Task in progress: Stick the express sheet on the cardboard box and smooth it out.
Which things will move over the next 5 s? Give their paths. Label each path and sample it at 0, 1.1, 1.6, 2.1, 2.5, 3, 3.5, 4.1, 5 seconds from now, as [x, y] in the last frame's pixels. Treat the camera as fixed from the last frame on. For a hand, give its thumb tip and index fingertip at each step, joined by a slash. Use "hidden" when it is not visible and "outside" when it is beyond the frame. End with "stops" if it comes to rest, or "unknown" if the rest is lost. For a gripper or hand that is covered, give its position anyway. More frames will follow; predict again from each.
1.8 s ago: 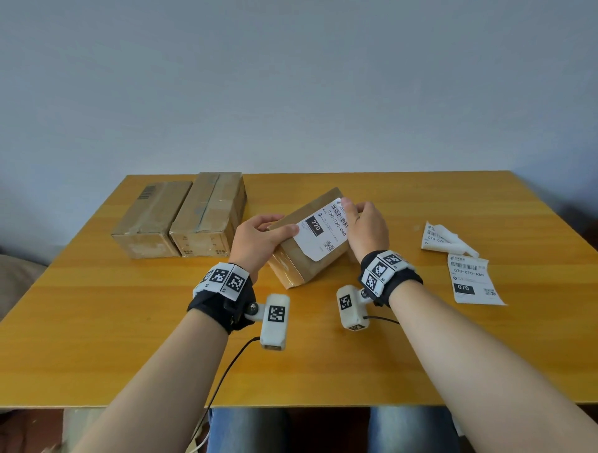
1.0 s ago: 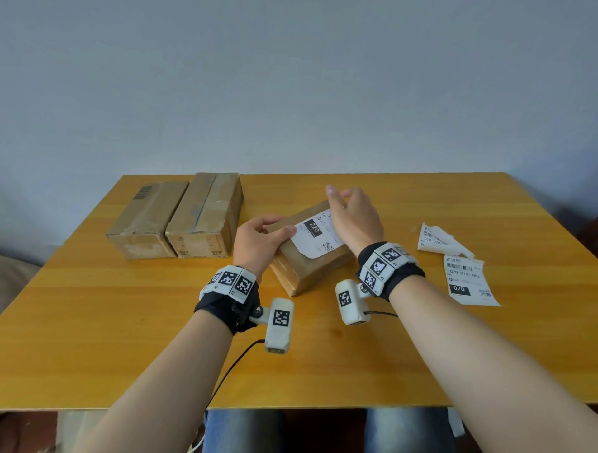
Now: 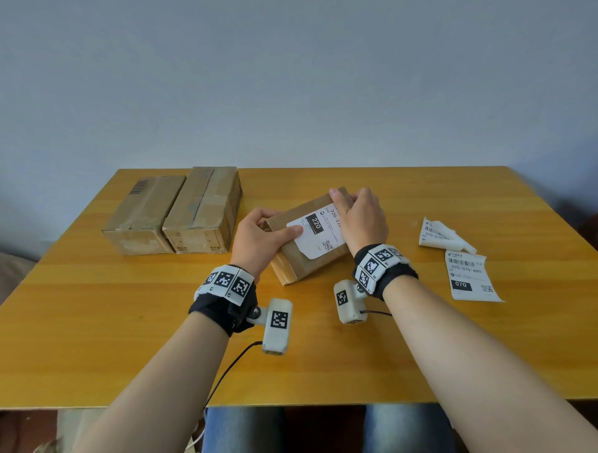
small cardboard box with 220 label: [309, 235] [317, 236] [316, 237] [319, 237] [321, 238] [321, 232] [318, 219] [322, 220] [305, 222]
left hand: [301, 227]/[284, 217] [308, 230]/[291, 216] [310, 232]/[294, 217] [291, 212]/[295, 213] [298, 214]/[299, 208] [301, 256]/[272, 227] [299, 204]/[280, 200] [306, 207]/[289, 199] [308, 223]/[258, 194]
right hand: [333, 188]/[351, 201] [333, 189]/[347, 190] [335, 190]/[350, 197] [338, 186]/[351, 194] [351, 183]/[361, 203] [357, 180]/[368, 204] [330, 185]/[337, 200] [352, 187]/[360, 216] [363, 196]/[352, 225]

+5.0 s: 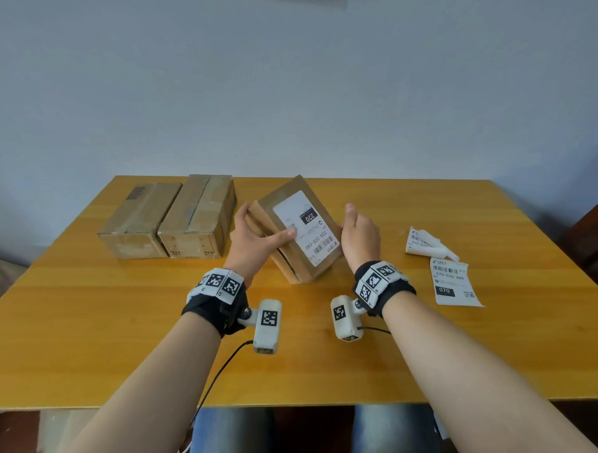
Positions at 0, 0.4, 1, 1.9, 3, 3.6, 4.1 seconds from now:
left hand: [298, 229]/[251, 201] [304, 232]/[252, 189] [303, 233]/[256, 185] [292, 218]/[246, 185] [292, 220]/[252, 182] [302, 229]/[254, 186] [301, 233]/[258, 188]
right hand: [351, 204]/[341, 232] [316, 194]/[319, 215] [315, 199]/[328, 218] [328, 199]/[326, 220] [319, 185]/[324, 200] [308, 192]/[331, 200] [333, 186]/[333, 209]

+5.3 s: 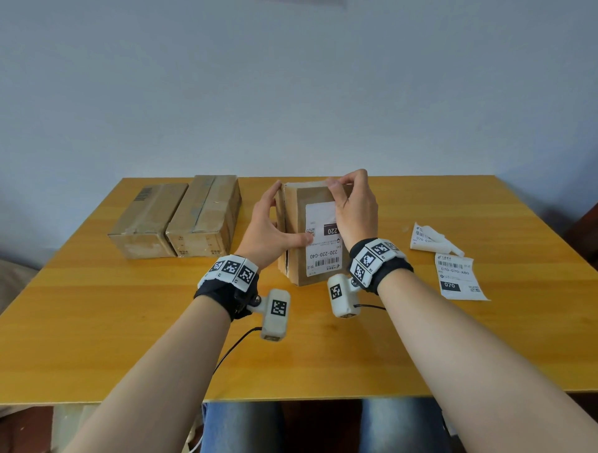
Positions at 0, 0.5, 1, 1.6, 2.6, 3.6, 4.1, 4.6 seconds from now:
small cardboard box with 220 label: [315, 232] [312, 228] [309, 212] [316, 174] [322, 180] [329, 176] stops
left hand: [312, 238]/[279, 182] [310, 232]/[283, 175] [295, 218]/[274, 209] [305, 171]/[284, 160] [313, 170]/[293, 162] [326, 175]/[305, 147] [326, 182]/[308, 150] [321, 180]/[303, 148]
right hand: [330, 176]/[343, 185] [342, 171]/[343, 183] [328, 175]/[333, 177] [326, 142]/[347, 146] [347, 149]/[357, 158] [341, 144]/[369, 145] [357, 142]/[370, 153] [371, 148]/[370, 158]

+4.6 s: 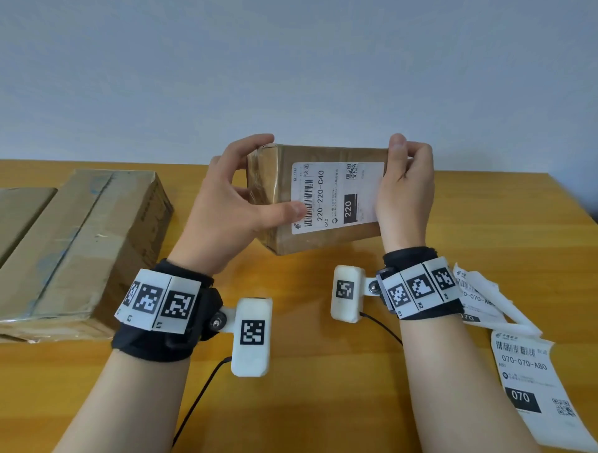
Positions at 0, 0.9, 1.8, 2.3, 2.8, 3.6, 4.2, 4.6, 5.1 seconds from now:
small cardboard box with 220 label: [320, 196] [324, 173] [311, 139] [279, 133] [303, 172] [313, 168] [317, 167] [319, 170] [317, 158]
left hand: [307, 207]/[272, 133] [321, 209]/[286, 146] [246, 148]/[213, 114] [279, 191]/[238, 122] [296, 177]/[243, 132] [301, 177]/[250, 127] [314, 187]/[256, 131] [312, 193]/[255, 126] [312, 197]/[252, 124]
right hand: [402, 136]/[395, 154] [357, 130]/[387, 144] [421, 103]/[403, 144] [345, 123]/[334, 162] [319, 116]/[337, 142] [389, 96]/[395, 147] [332, 106]/[374, 130] [387, 97]/[390, 146] [308, 124]/[373, 127]

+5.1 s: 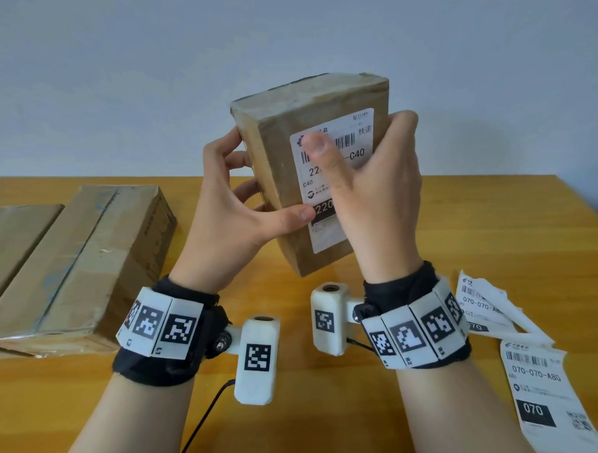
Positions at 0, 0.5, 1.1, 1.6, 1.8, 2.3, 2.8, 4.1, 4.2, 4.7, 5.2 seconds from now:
small cardboard box with 220 label: [313, 171] [321, 171] [294, 184] [291, 204] [292, 209] [292, 207] [302, 192] [331, 238] [331, 246] [336, 239] [346, 228]
left hand: [309, 210]/[250, 138] [313, 221]/[254, 144] [284, 192]/[270, 154] [286, 187]/[276, 170] [283, 188]/[260, 167] [290, 177]/[270, 159] [291, 192]/[239, 142] [299, 201]/[312, 216] [295, 208]/[314, 228] [308, 221]/[311, 213] [341, 212]/[369, 209]
right hand: [301, 140]/[369, 139] [384, 103]/[390, 154] [350, 110]/[355, 156] [290, 177]/[335, 165] [292, 180]/[336, 168] [278, 168]/[331, 164] [305, 145]/[353, 152] [374, 191]/[358, 217] [370, 199]/[355, 238] [375, 208]/[366, 211] [468, 294]/[484, 292]

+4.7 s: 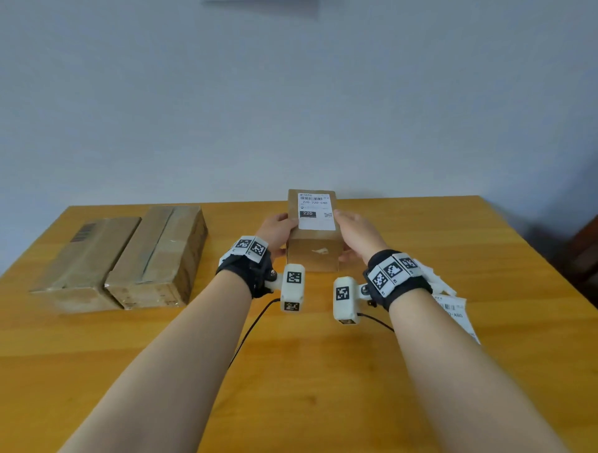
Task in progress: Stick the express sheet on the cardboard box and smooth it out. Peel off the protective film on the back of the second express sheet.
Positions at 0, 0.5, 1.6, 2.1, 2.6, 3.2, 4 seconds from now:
white 070 express sheet: [458, 317] [458, 317] [375, 263] [277, 248] [258, 265] [265, 263] [264, 245]
long cardboard box with grey tape: [160, 257] [160, 257] [160, 257] [160, 257] [163, 247] [175, 247] [190, 245]
left hand: [297, 221]/[299, 219] [314, 211]/[330, 209] [323, 208]/[332, 201] [205, 207]/[214, 199] [185, 246]/[190, 237] [195, 248]/[184, 233] [208, 247]/[192, 231]
right hand: [335, 209]/[333, 214] [398, 263]/[409, 262] [394, 230]/[374, 228] [290, 209]/[279, 214] [267, 237]/[264, 240] [273, 272]/[280, 244] [273, 219]/[279, 230]

